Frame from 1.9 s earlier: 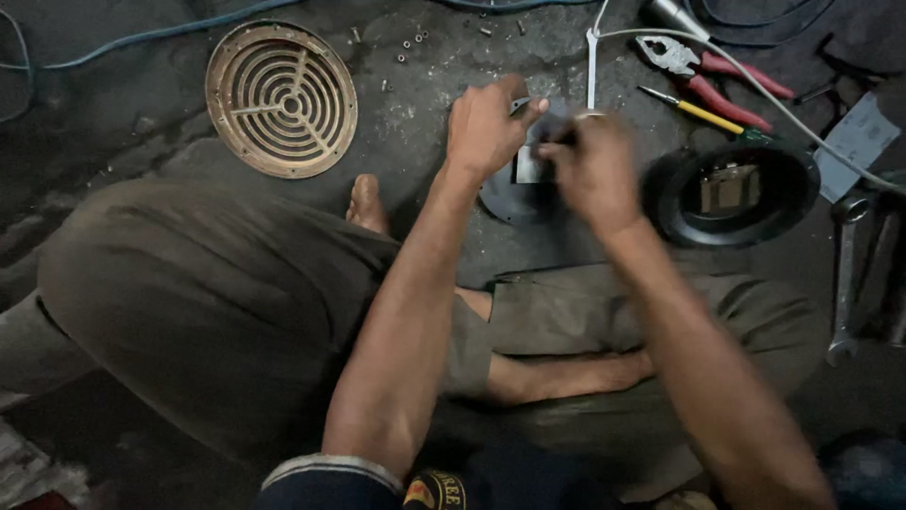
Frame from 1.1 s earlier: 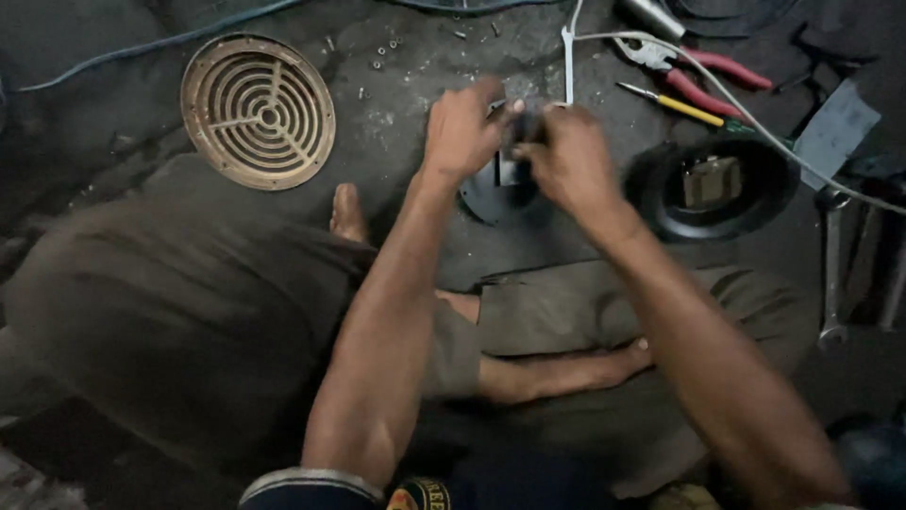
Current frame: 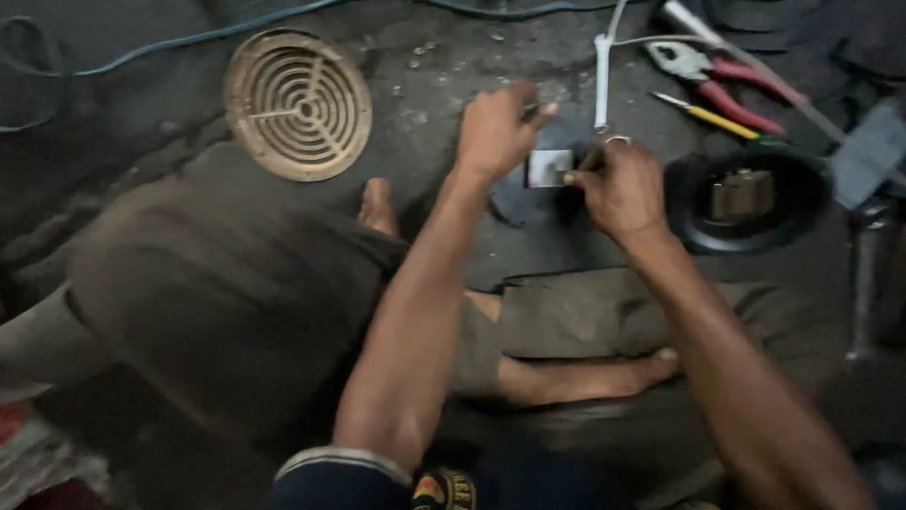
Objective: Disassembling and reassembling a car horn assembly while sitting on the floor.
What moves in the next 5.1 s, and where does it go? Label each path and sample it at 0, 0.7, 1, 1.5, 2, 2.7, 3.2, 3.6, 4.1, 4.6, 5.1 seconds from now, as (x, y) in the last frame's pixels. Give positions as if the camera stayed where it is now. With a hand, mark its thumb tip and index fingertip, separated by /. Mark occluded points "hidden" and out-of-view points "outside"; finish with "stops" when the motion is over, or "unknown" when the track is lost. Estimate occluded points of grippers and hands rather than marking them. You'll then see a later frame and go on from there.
small dark piece of sandpaper: (580, 167) (565, 166) (570, 166) (567, 171) (583, 164) (575, 160) (569, 161) (568, 157) (564, 176) (617, 212) (649, 228)
right hand: (569, 176)/(587, 171) (552, 173)/(568, 168) (557, 171)/(570, 167) (555, 180)/(577, 168) (589, 171)/(595, 166) (567, 161)/(587, 171) (557, 157)/(584, 163) (560, 157)/(582, 164) (560, 168)/(585, 174) (599, 211)/(618, 215) (656, 222)/(659, 214)

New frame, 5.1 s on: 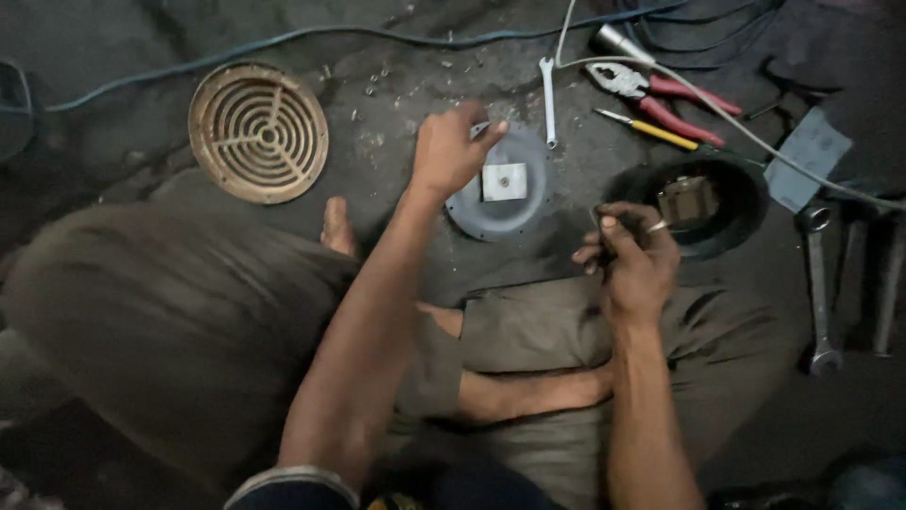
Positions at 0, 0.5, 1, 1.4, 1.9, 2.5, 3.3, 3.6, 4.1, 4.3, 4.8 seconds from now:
grey round horn diaphragm with square metal block: (500, 181) (496, 175) (498, 178) (484, 213) (484, 211) (486, 216) (490, 221) (487, 220) stops
small dark piece of sandpaper: (600, 227) (621, 228) (560, 236) (507, 213) (504, 210) (506, 196) (515, 209) (513, 204) stops
left hand: (505, 126)/(485, 121) (440, 182)/(426, 195) (467, 150)/(455, 132) (493, 167)/(491, 152) (499, 162)/(487, 135) (502, 165)/(489, 145) stops
right hand: (606, 220)/(608, 212) (631, 219)/(618, 209) (562, 225)/(551, 219) (509, 211)/(516, 204) (502, 208)/(517, 211) (506, 196)/(515, 204) (512, 193)/(525, 203) (512, 194)/(522, 203) (515, 193)/(524, 204) (510, 195)/(527, 203) (509, 207)/(520, 211)

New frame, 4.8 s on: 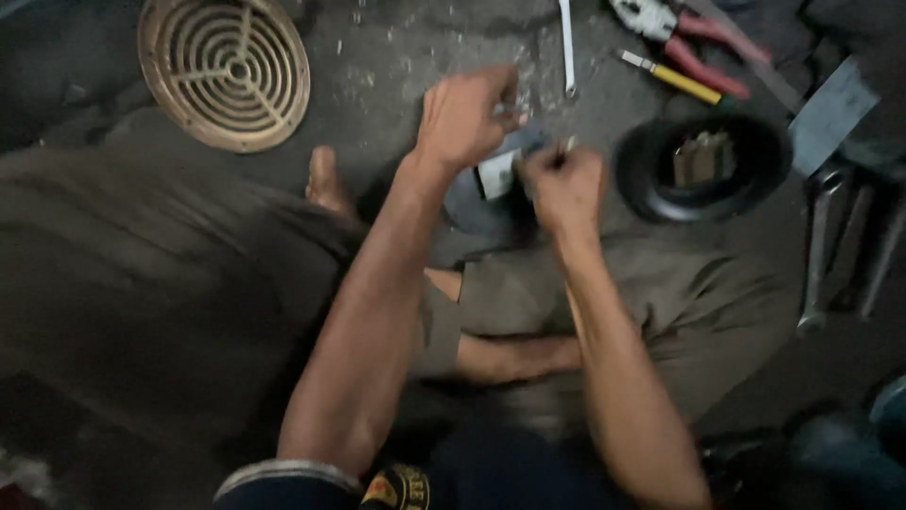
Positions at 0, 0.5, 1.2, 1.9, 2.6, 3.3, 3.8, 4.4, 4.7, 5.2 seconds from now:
grey round horn diaphragm with square metal block: (498, 177) (500, 180) (500, 175) (511, 173) (501, 172) (510, 166) (517, 156) (509, 149) (512, 149) (519, 152)
small dark piece of sandpaper: (524, 166) (530, 154) (516, 182) (535, 178) (514, 180) (525, 170) (532, 151) (529, 144) (534, 156) (540, 147)
left hand: (525, 121)/(509, 93) (529, 122)/(512, 96) (530, 113)/(512, 84) (529, 114)/(512, 92) (526, 113)/(509, 90) (511, 101)/(471, 91) (514, 100)/(468, 105) (513, 96)/(476, 96) stops
right hand: (527, 168)/(539, 173) (535, 154)/(543, 164) (525, 159)/(539, 172) (531, 176)/(540, 188) (536, 167)/(539, 178) (525, 164)/(538, 174) (531, 158)/(544, 175) (542, 161)/(539, 172) stops

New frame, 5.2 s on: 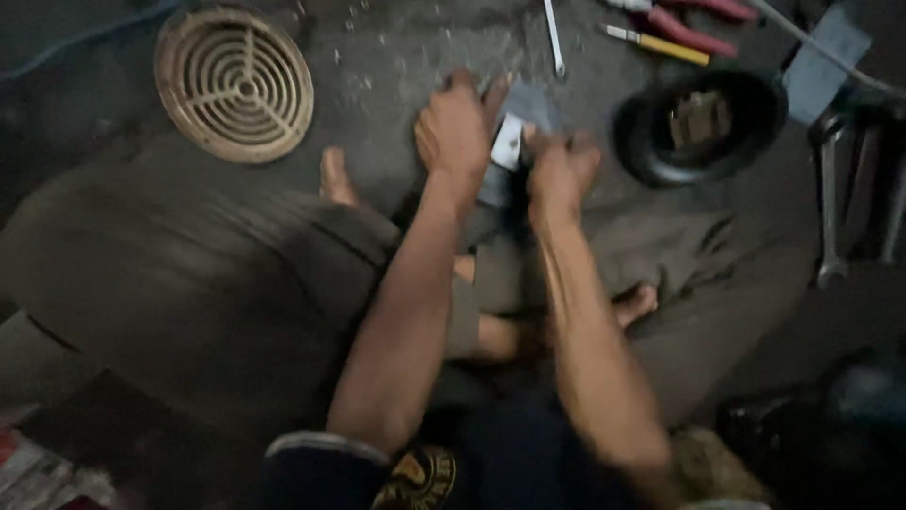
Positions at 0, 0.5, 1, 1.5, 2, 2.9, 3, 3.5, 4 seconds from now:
grey round horn diaphragm with square metal block: (510, 143) (500, 147) (547, 152) (544, 162) (564, 175) (536, 125) (528, 126) (525, 134) (523, 138)
small dark piece of sandpaper: (531, 136) (512, 166) (553, 164) (542, 171) (541, 159) (539, 135) (534, 113) (529, 147) (530, 150)
left hand: (503, 89)/(466, 99) (498, 85)/(461, 96) (544, 91)/(496, 99) (534, 94)/(490, 108) (547, 147)/(515, 150) (537, 64)/(491, 76) (533, 69)/(489, 83) (522, 71)/(481, 88) (525, 72)/(486, 90)
right hand: (531, 148)/(540, 164) (529, 151)/(533, 166) (553, 164)/(566, 180) (525, 161)/(535, 179) unknown

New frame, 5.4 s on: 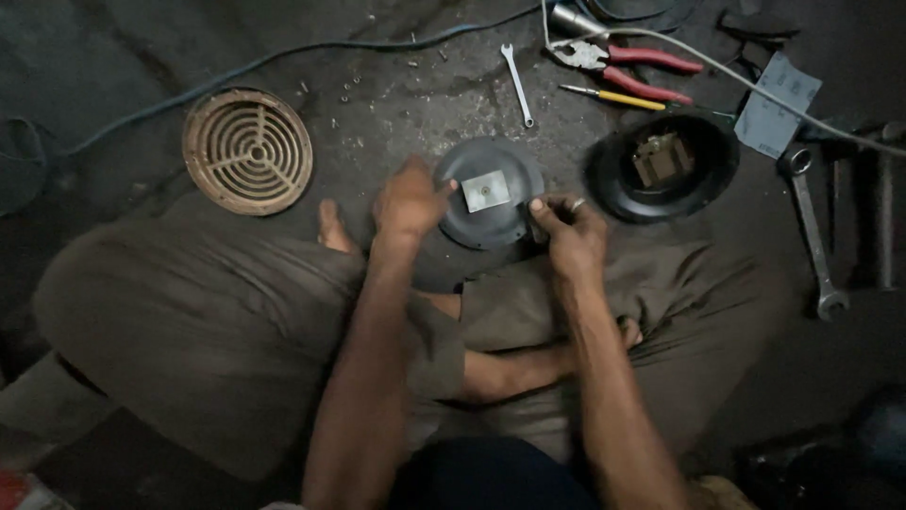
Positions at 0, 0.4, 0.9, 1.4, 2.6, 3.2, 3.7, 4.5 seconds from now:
grey round horn diaphragm with square metal block: (487, 191) (496, 189) (492, 187) (495, 184) (495, 182) (498, 176) (502, 165) (524, 204)
small dark piece of sandpaper: (535, 213) (521, 188) (512, 189) (518, 183) (538, 214) (544, 207) (549, 190) (595, 207)
left hand: (456, 182)/(424, 175) (454, 162)/(432, 157) (485, 141)/(459, 147) (486, 137)/(459, 142) (481, 133)/(459, 136) (480, 133)/(458, 146) (480, 120)/(458, 134) (530, 215)/(525, 199)
right hand: (536, 201)/(538, 201) (520, 184)/(525, 181) (512, 185)/(519, 194) (516, 179)/(528, 185) (536, 208)/(545, 211) (545, 204)/(556, 214) (544, 193)/(555, 203) (602, 197)/(609, 204)

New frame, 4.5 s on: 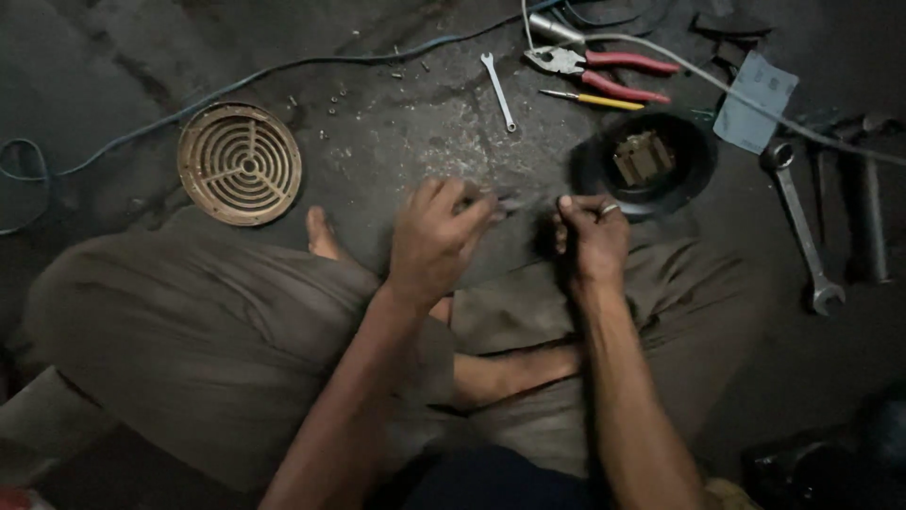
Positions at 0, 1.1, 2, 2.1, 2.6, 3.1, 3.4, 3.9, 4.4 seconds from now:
grey round horn diaphragm with square metal block: (484, 207) (474, 199) (477, 185) (475, 183) (477, 182) (472, 186) (475, 177) (475, 186) (478, 186)
small dark piece of sandpaper: (561, 207) (520, 211) (516, 203) (513, 201) (515, 199) (508, 174) (515, 178) (510, 182) (516, 185)
left hand: (491, 217)/(485, 202) (463, 196)/(414, 176) (490, 184)/(481, 128) (500, 184)/(482, 128) (506, 214)/(484, 128) (501, 229)/(480, 129) (498, 231)/(485, 131) (495, 229)/(486, 125) (492, 238)/(491, 135)
right hand: (565, 197)/(574, 203) (520, 206)/(525, 207) (518, 196)/(528, 198) (518, 198)/(528, 195) (518, 192)/(529, 191) (514, 173)/(530, 174) (516, 188)/(533, 190) (511, 175)/(531, 179) (514, 186)/(531, 190)

